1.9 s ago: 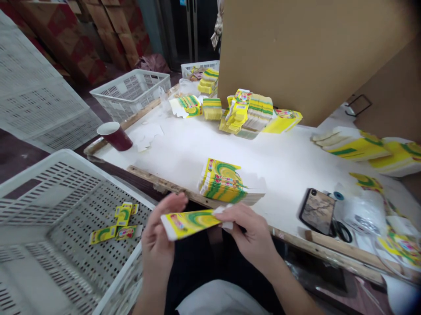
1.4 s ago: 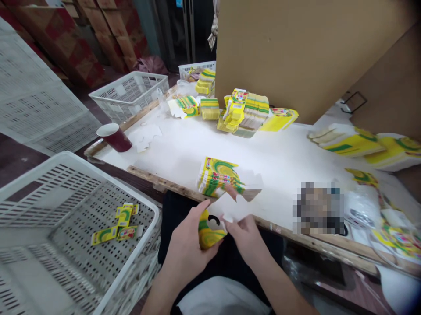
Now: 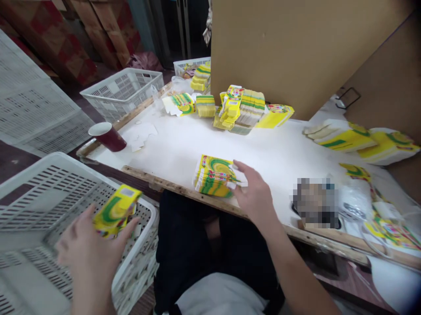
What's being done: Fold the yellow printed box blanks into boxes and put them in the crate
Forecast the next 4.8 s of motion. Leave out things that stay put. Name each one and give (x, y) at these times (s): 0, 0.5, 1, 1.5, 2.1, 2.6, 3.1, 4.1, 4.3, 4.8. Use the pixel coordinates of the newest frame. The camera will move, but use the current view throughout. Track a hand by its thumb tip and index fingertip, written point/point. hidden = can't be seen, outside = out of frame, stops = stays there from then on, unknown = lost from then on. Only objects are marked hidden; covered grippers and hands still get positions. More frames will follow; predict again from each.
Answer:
yellow printed box blank: (220, 168) (206, 184) (180, 217) (198, 221) (207, 229) (200, 217) (186, 212) (114, 225) stops
yellow printed box blank: hidden hidden (218, 170) (218, 170) (218, 170) (218, 170) (218, 170) (166, 222) (187, 217) (201, 233)
left hand: (140, 214)/(108, 201) (193, 221)/(185, 199) (170, 224)/(179, 204) (205, 249)/(183, 193) (211, 238)/(205, 216) (200, 229)/(196, 206) (185, 223)/(174, 201) (154, 216)/(169, 205) (180, 216)/(181, 207) (210, 243)/(205, 212)
right hand: (229, 187)/(228, 165) (224, 199)/(225, 181) (197, 237)/(199, 223) (217, 220)/(203, 228) (205, 233)/(205, 194) (219, 224)/(203, 220) (213, 219)/(216, 184) (187, 257)/(189, 234) (201, 233)/(207, 224) (216, 225)/(207, 226)

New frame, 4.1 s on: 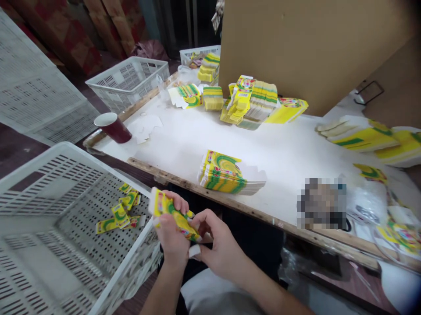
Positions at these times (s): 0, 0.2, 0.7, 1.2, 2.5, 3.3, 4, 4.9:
yellow printed box blank: (174, 217) (195, 213) (208, 230) (179, 214) (209, 212) (157, 205) (132, 236) (132, 236)
yellow printed box blank: (224, 163) (224, 163) (224, 163) (224, 163) (224, 163) (224, 163) (173, 215) (208, 216)
left hand: (161, 211)/(176, 200) (186, 211)/(188, 201) (216, 239)/(211, 208) (196, 217)/(193, 209) (205, 223)/(201, 204) (166, 212)/(150, 199) (176, 212)/(187, 199) (213, 244)/(197, 194)
right hand: (193, 251)/(195, 229) (207, 229)/(213, 220) (223, 222)/(214, 222) (212, 226)/(205, 215) (216, 218)/(215, 189) (231, 191)/(230, 169) (194, 244)/(199, 218) (223, 222)/(205, 228)

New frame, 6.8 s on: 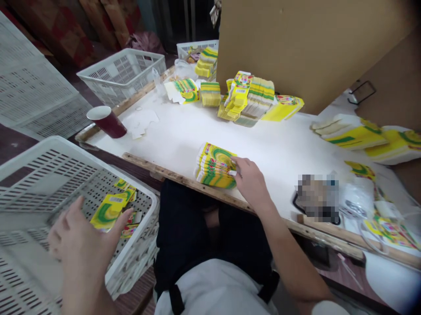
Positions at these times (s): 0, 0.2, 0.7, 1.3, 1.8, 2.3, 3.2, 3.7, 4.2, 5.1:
yellow printed box blank: (222, 157) (223, 156) (167, 215) (205, 202) (217, 228) (208, 210) (133, 200) hidden hidden hidden
yellow printed box blank: hidden hidden (221, 157) (221, 157) (221, 157) (221, 157) (221, 157) (219, 159) (177, 207) (216, 229)
left hand: (131, 205)/(94, 191) (165, 205)/(150, 188) (167, 208)/(173, 199) (186, 226)/(166, 180) (217, 231)/(215, 202) (206, 215)/(200, 192) (147, 209)/(129, 191) (198, 217)/(189, 187) unknown
right hand: (239, 172)/(232, 158) (238, 173)/(234, 159) (179, 253)/(183, 222) (226, 202)/(213, 206) (211, 214)/(206, 188) (217, 211)/(204, 191) (230, 182)/(229, 159) (231, 178)/(232, 159) (190, 229)/(189, 213) (218, 209)/(211, 186)

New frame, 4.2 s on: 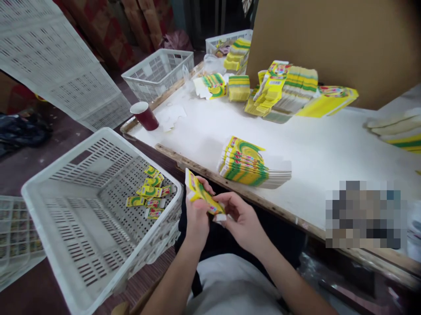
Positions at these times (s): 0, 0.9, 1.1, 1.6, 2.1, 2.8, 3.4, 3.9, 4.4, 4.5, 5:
yellow printed box blank: (204, 195) (242, 222) (240, 220) (229, 198) (224, 202) hidden hidden hidden hidden hidden hidden
yellow printed box blank: (248, 150) (248, 150) (248, 150) (248, 150) (248, 150) (249, 149) (207, 198) (230, 197) (241, 215) stops
right hand: (215, 218)/(214, 203) (244, 203)/(237, 181) (240, 211)/(232, 184) (241, 206)/(229, 189) (235, 211)/(226, 190) (265, 168)/(264, 153) (221, 222)/(222, 209) (258, 203)/(244, 205) (242, 200)/(263, 172) (241, 201)/(266, 175) (241, 199)/(243, 180)

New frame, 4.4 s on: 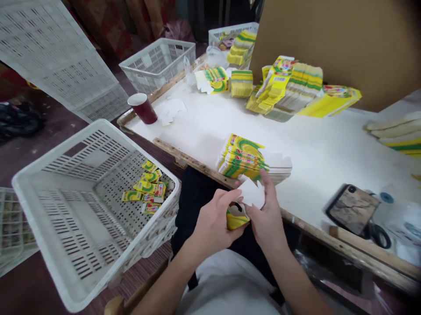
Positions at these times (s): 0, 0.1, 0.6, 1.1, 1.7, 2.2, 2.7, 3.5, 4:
yellow printed box blank: (239, 213) (239, 212) (240, 211) (232, 200) (227, 201) (227, 199) hidden hidden hidden
yellow printed box blank: (247, 147) (247, 147) (247, 147) (247, 147) (247, 147) (247, 147) (247, 147) (228, 169) (201, 194)
left hand: (243, 223)/(239, 194) (239, 221)/(239, 201) (238, 219)/(236, 197) (229, 210)/(226, 189) (226, 214)/(225, 193) (223, 211)/(224, 192) unknown
right hand: (240, 198)/(262, 171) (240, 199)/(265, 173) (240, 197)/(242, 178) (240, 204)/(231, 183) (240, 212)/(230, 200) (229, 208)/(226, 188) (263, 160)/(259, 145) (238, 187)/(250, 165) (214, 215)/(216, 206)

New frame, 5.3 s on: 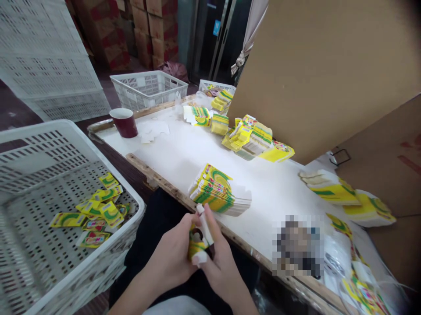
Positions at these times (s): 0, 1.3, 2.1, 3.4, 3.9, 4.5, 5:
yellow printed box blank: (199, 241) (181, 219) (95, 229) stops
yellow printed box blank: (219, 178) (219, 178) (219, 178) (160, 216) (197, 218) (203, 244) (194, 234)
left hand: (198, 250)/(203, 232) (175, 232)/(175, 207) (173, 220)/(171, 202) (142, 203)/(167, 205) (175, 221)/(169, 193) (201, 251)/(208, 219) (197, 246)/(197, 212)
right hand: (192, 251)/(203, 208) (205, 228)/(214, 193) (231, 196)/(226, 183) (166, 258)/(170, 230) (224, 222)/(211, 220) (204, 226)/(197, 207) (196, 244)/(190, 216)

